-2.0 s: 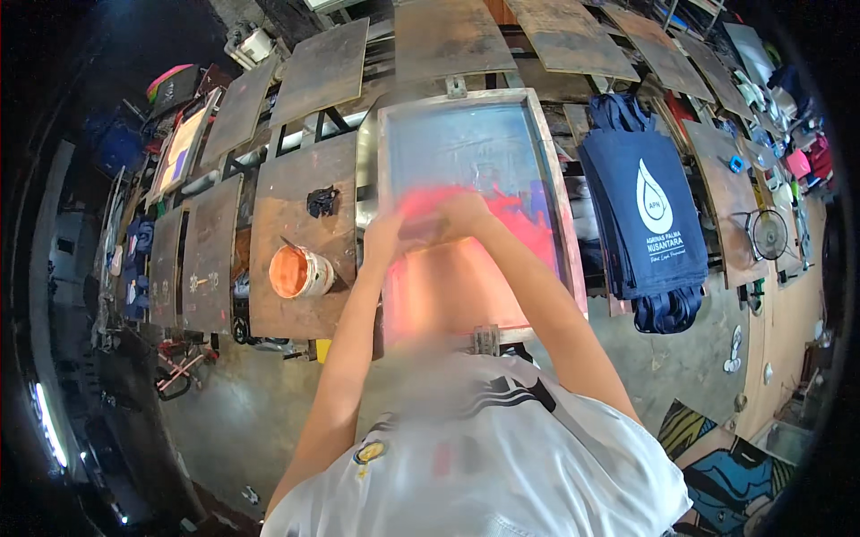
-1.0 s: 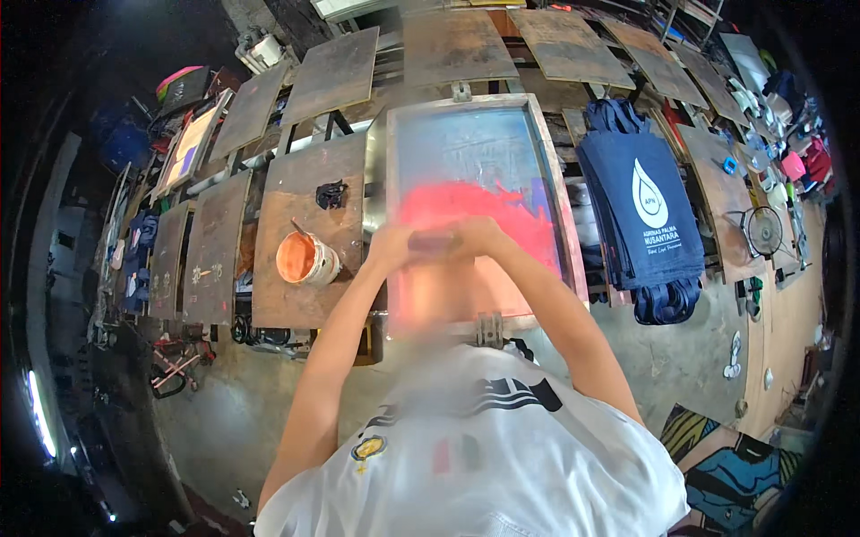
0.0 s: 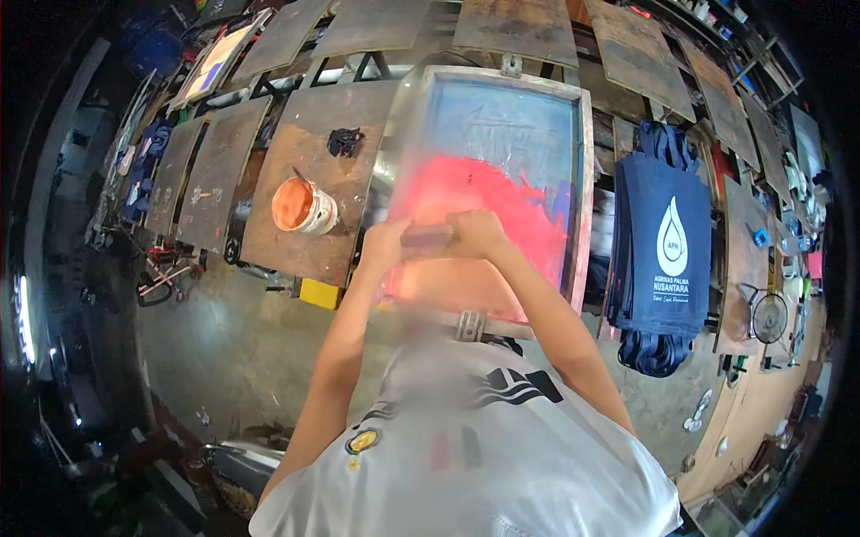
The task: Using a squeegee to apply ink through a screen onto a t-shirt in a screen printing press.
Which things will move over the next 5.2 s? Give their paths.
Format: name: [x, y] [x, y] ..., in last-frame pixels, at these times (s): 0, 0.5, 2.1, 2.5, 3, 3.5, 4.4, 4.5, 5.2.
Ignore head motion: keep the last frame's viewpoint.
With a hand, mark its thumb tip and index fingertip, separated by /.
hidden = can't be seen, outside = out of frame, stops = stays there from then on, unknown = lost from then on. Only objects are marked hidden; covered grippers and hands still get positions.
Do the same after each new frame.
wooden-handled squeegee: [426, 239] [422, 239] [428, 242] [430, 243] [440, 245] [443, 248] [439, 276] [441, 277] [442, 284]
left hand: [425, 253]/[410, 225] [421, 256]/[406, 226] [421, 257]/[406, 234] [424, 259]/[407, 236] [430, 254]/[418, 226] [432, 261]/[427, 232] [427, 284]/[422, 256] [429, 290]/[423, 262] [433, 296]/[419, 271]
right hand: [452, 247]/[456, 231] [446, 250]/[451, 233] [450, 248]/[454, 232] [454, 258]/[460, 240] [454, 264]/[469, 247] [453, 268]/[470, 254] [454, 289]/[470, 273] [455, 294]/[470, 276] [464, 295]/[471, 279]

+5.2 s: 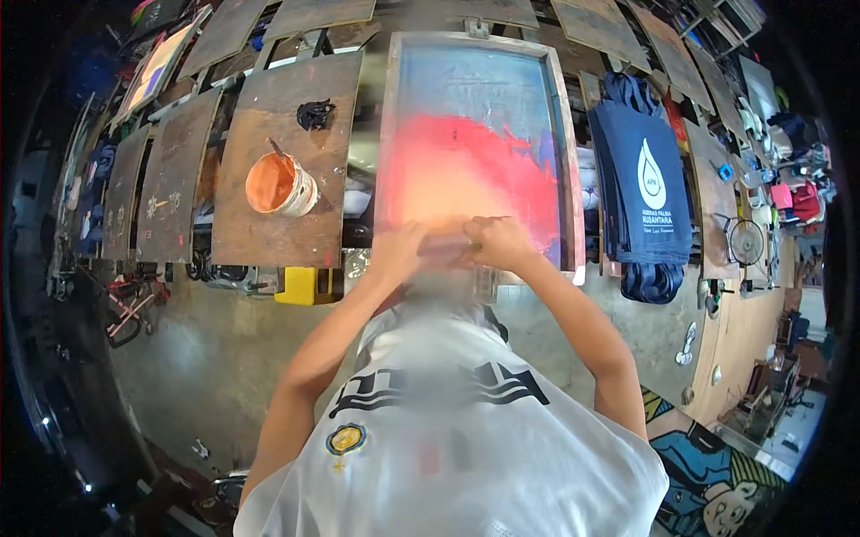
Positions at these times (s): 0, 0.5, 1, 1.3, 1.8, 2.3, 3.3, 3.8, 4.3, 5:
wooden-handled squeegee: [445, 244] [443, 230] [452, 224] [441, 215] [456, 241] [443, 186] [436, 165] [435, 245] [440, 213] [438, 193]
left hand: [437, 260]/[417, 235] [439, 243]/[419, 220] [450, 240]/[425, 222] [438, 231]/[413, 217] [450, 254]/[434, 230] [429, 200]/[416, 175] [423, 176]/[404, 164] [420, 252]/[406, 240] [421, 223]/[409, 210] [423, 206]/[409, 191]
right hand: [469, 252]/[474, 234] [466, 240]/[469, 219] [475, 233]/[477, 206] [459, 218]/[460, 193] [477, 243]/[479, 228] [462, 197]/[471, 184] [460, 169]/[465, 167] [458, 242]/[464, 234] [467, 212]/[467, 204] [463, 196]/[466, 190]

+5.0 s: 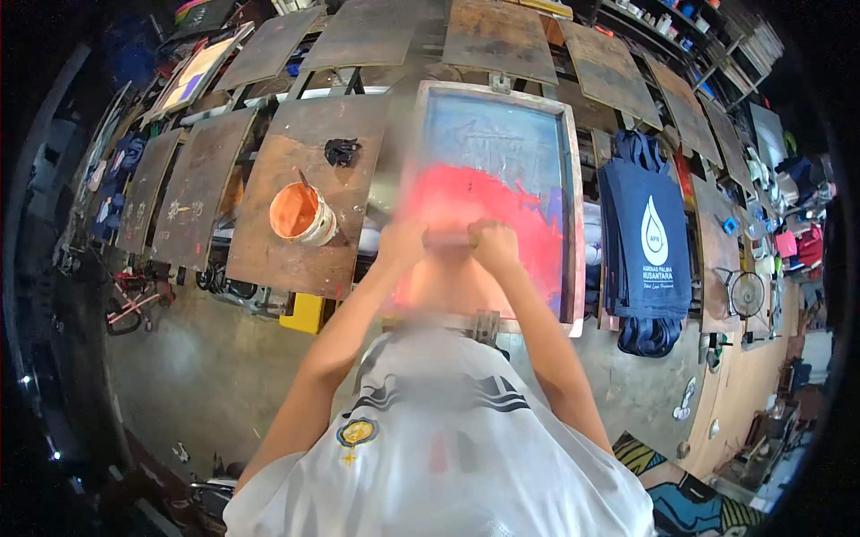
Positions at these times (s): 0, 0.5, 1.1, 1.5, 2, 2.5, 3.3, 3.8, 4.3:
wooden-handled squeegee: [447, 240] [439, 254] [437, 290] [444, 232] [436, 287] [444, 224] [437, 281] [432, 230] [433, 276]
left hand: [433, 251]/[421, 236] [429, 268]/[414, 250] [421, 293]/[420, 274] [430, 240]/[422, 224] [420, 296]/[419, 273] [436, 237]/[423, 216] [426, 293]/[415, 278] [422, 237]/[423, 221] [435, 290]/[427, 270]
right hand: [471, 246]/[475, 240] [468, 258]/[474, 255] [462, 287]/[465, 287] [470, 240]/[475, 238] [461, 287]/[465, 284] [467, 239]/[472, 231] [467, 282]/[469, 279] [455, 236]/[452, 228] [456, 283]/[460, 277]

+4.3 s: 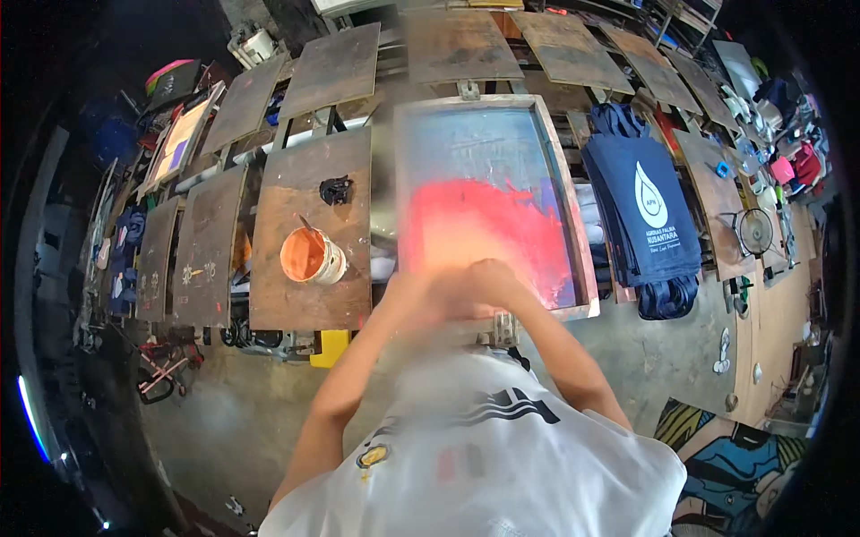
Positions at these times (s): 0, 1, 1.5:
wooden-handled squeegee: [447, 287] [441, 295] [446, 308]
left hand: [451, 300]/[440, 283] [424, 304]/[428, 282] [428, 319]/[430, 298]
right hand: [471, 289]/[474, 283] [459, 299]/[458, 284] [461, 311]/[459, 295]

